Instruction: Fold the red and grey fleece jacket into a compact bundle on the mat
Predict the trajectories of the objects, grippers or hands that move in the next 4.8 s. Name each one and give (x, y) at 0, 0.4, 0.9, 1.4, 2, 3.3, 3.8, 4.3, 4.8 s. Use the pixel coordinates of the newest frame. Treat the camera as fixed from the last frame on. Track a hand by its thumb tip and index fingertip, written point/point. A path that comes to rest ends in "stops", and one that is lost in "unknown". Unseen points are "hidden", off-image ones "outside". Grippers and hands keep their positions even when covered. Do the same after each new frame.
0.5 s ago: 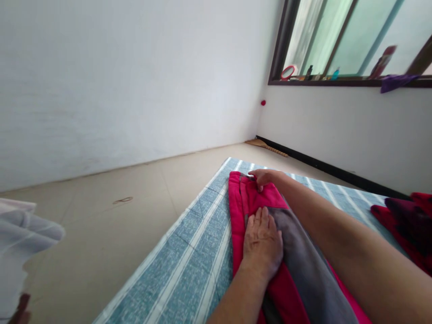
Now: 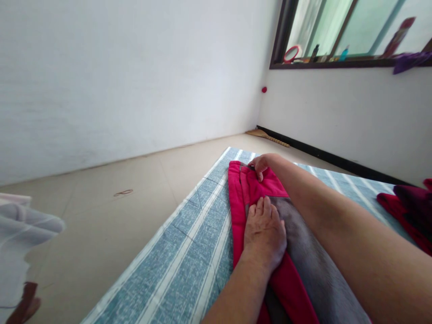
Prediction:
red and grey fleece jacket: (287, 243) (289, 242) (291, 241) (291, 237) (293, 236) (326, 293) (327, 318) outside outside
left hand: (282, 220)/(274, 207) (283, 220)/(275, 207) (283, 219)/(275, 207) (288, 225)/(284, 209) (284, 226)/(272, 203) (289, 238)/(292, 232) (262, 239)/(261, 241) (310, 262)/(305, 236) (309, 276)/(308, 242)

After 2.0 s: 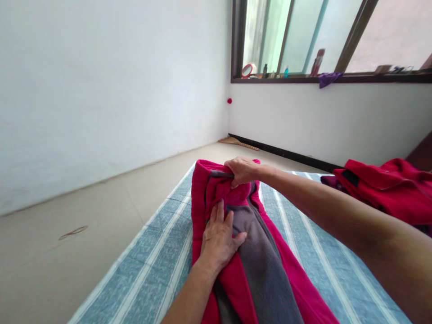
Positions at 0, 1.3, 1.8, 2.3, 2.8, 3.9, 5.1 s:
red and grey fleece jacket: (248, 241) (265, 285) (262, 305) outside outside outside (255, 279)
left hand: (242, 233)/(232, 214) (243, 245)/(248, 237) (211, 254)/(217, 255) (246, 263)/(246, 241) (251, 274)/(251, 245) (263, 316)/(283, 295) unknown
right hand: (232, 188)/(229, 173) (251, 220)/(245, 219) (259, 269)/(259, 280) (267, 318)/(256, 295) outside/(267, 309) unknown

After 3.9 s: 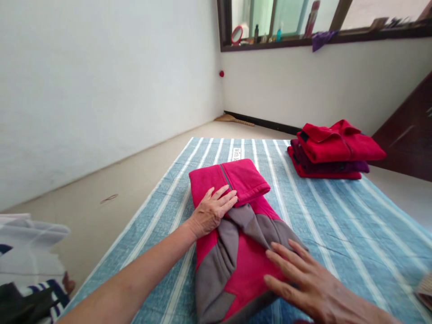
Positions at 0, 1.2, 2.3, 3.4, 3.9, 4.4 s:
red and grey fleece jacket: (240, 234) (221, 191) (232, 211) (228, 207) (232, 212) (231, 213)
right hand: (285, 306)/(264, 273) (222, 164)/(218, 164) unknown

